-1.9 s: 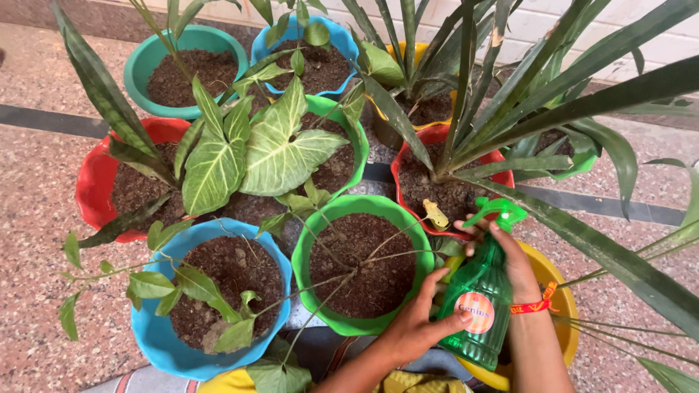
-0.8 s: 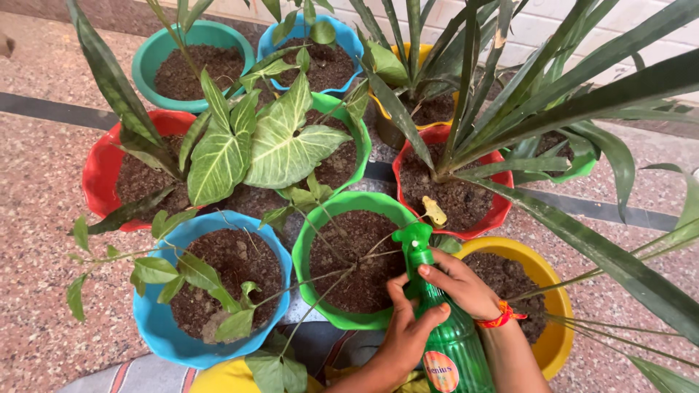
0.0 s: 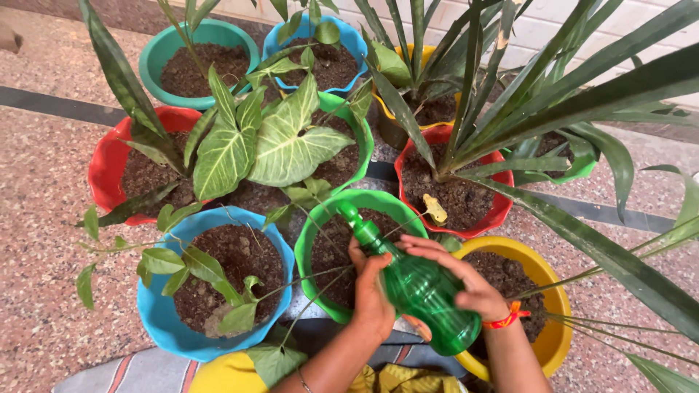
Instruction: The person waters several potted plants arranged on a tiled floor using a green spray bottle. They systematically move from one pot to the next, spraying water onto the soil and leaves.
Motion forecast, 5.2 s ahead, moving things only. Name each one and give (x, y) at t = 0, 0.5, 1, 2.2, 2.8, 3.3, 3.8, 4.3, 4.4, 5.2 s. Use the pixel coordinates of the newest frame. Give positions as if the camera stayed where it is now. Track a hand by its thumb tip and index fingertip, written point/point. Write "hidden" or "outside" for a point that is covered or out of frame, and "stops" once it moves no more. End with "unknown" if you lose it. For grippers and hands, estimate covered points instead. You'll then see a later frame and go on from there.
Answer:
green spray bottle: (417, 284) (395, 245) (397, 234) (394, 231) (390, 232) (393, 233) (396, 235) (458, 303) (465, 303) (489, 290)
left hand: (386, 254)/(366, 224) (355, 191)/(360, 190) (368, 177)/(370, 176) (360, 177)/(360, 179) (359, 180)/(359, 179) (359, 180)/(357, 177) (385, 189)/(351, 175) (452, 248)/(426, 224) (464, 259)/(429, 229) (463, 264)/(450, 234)
right hand: (464, 294)/(410, 249) (477, 260)/(431, 229) (442, 237)/(434, 229) (436, 241)/(429, 231) (435, 243)/(428, 233) (437, 241)/(428, 232) (452, 237)/(438, 219) (458, 264)/(442, 220) (467, 258)/(445, 225) (497, 224)/(472, 207)

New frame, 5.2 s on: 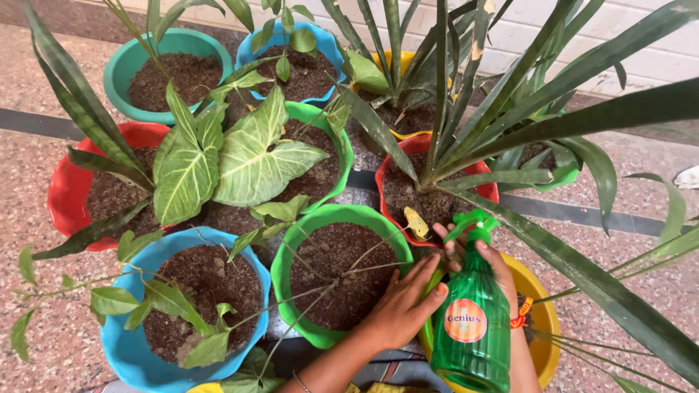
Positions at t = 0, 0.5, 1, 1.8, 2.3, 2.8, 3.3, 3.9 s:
green spray bottle: (473, 311) (472, 306) (493, 300) (492, 307) (482, 304) (467, 302) (458, 298) (457, 304)
left hand: (444, 288)/(433, 252) (434, 294)/(439, 259) (440, 307)/(456, 268) (454, 314)/(454, 298) (446, 310)/(458, 278) (441, 319)/(436, 278) (432, 391)/(437, 261) (425, 386)/(444, 271)
right hand: (480, 242)/(455, 223) (490, 236)/(464, 227) (513, 231)/(482, 218) (511, 229)/(465, 218) (502, 231)/(468, 228) (493, 233)/(467, 227) (483, 233)/(472, 227) (483, 239)/(461, 233)

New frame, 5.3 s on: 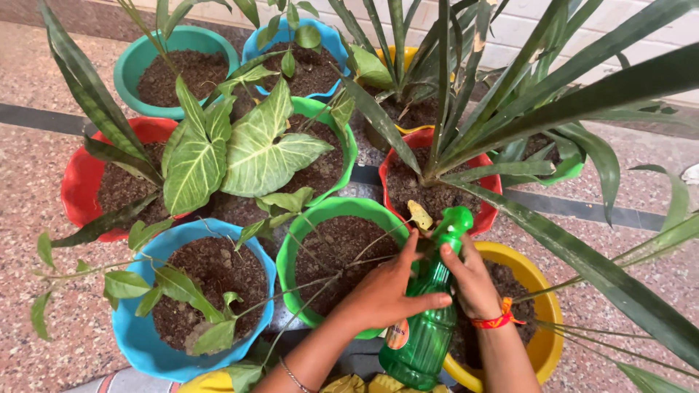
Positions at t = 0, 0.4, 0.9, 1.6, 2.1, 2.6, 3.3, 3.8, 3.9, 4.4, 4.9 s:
green spray bottle: (428, 308) (419, 306) (417, 302) (392, 294) (388, 289) (394, 283) (396, 288) (392, 293) (393, 293) (393, 302) (392, 301)
left hand: (444, 304)/(406, 230) (423, 269)/(393, 218) (418, 257)/(408, 219) (388, 231)/(397, 229) (398, 231)/(406, 232) (408, 225)/(415, 233) (407, 229)/(417, 222) (407, 232)/(414, 236) (405, 234)/(415, 233) (419, 251)/(425, 229) (420, 246)/(424, 243)
right hand: (445, 246)/(440, 225) (427, 263)/(425, 227) (420, 264)/(435, 215) (416, 258)/(421, 226) (411, 262)/(419, 230) (418, 264)/(422, 227) (416, 265)/(426, 223) (415, 266)/(427, 230) (415, 266)/(427, 226) (417, 267)/(429, 222) (418, 269)/(430, 231)

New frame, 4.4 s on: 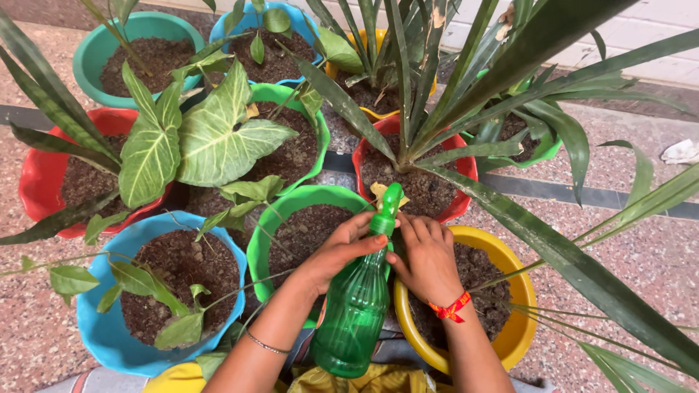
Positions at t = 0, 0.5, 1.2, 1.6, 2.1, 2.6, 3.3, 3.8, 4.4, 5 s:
green spray bottle: (359, 293) (361, 291) (309, 244) (316, 236) (324, 239) (329, 239) (402, 303) (433, 273) (434, 277) (439, 277)
left hand: (384, 240)/(393, 218) (388, 236)/(394, 232) (274, 170)/(307, 175) (285, 174)/(297, 177) (296, 177)/(306, 183) (300, 179)/(303, 188) (397, 247)/(372, 209) (400, 266)/(401, 226) (407, 281)/(405, 255) (413, 288)/(395, 279)
right hand: (388, 257)/(399, 211) (390, 258)/(400, 221) (381, 256)/(395, 217) (379, 255)/(393, 216) (379, 256)/(392, 215) (380, 255)/(391, 216) (397, 283)/(390, 219) (445, 231)/(438, 207) (443, 230)/(438, 204) (446, 228)/(436, 210)

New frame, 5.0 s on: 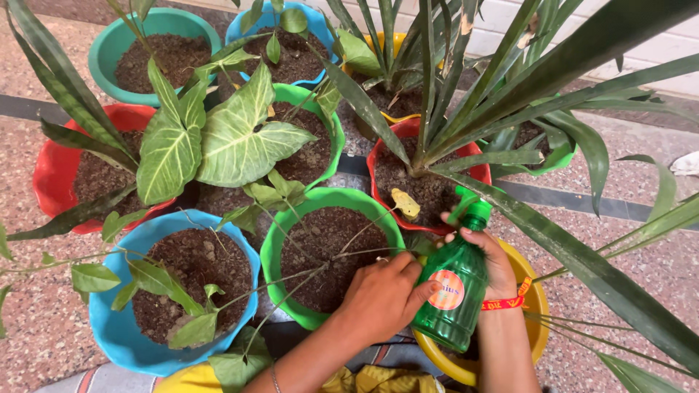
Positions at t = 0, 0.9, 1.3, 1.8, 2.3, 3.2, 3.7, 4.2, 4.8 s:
left hand: (433, 290)/(412, 280) (435, 285)/(421, 243) (404, 263)/(409, 237) (410, 281)/(407, 264) (406, 285)/(413, 247) (430, 379)/(426, 246) (431, 348)/(424, 240) (425, 343)/(428, 238) (422, 342)/(428, 238)
right hand: (464, 231)/(453, 212) (473, 235)/(471, 204) (470, 231)/(463, 208) (463, 229)/(453, 209) (463, 233)/(453, 211) (466, 224)/(452, 214) (467, 218)/(456, 207) stops

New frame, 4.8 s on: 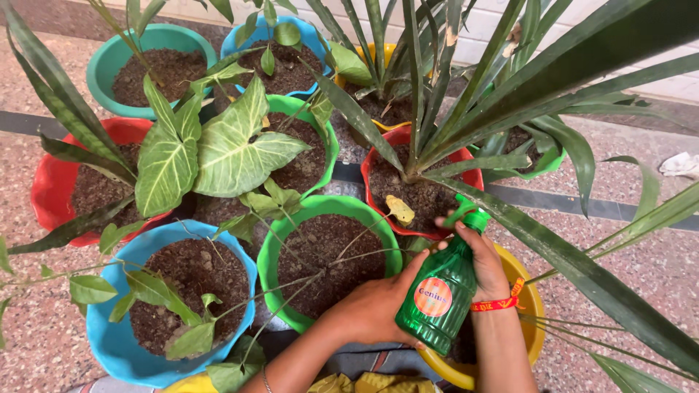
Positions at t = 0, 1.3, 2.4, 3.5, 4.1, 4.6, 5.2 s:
green spray bottle: (443, 284) (446, 285) (452, 310) (415, 330) (417, 339) (414, 328) (412, 320)
left hand: (419, 351)/(422, 246) (418, 352)/(423, 248) (383, 304)/(394, 258) (400, 360)/(382, 337) (407, 341)/(365, 336) (413, 297)/(372, 275) (436, 310)/(375, 243)
right hand: (460, 226)/(453, 214) (481, 218)/(454, 211) (470, 225)/(429, 222) (396, 276)/(380, 269) (384, 281)/(376, 274) (409, 255)/(384, 246) (425, 246)/(399, 235)

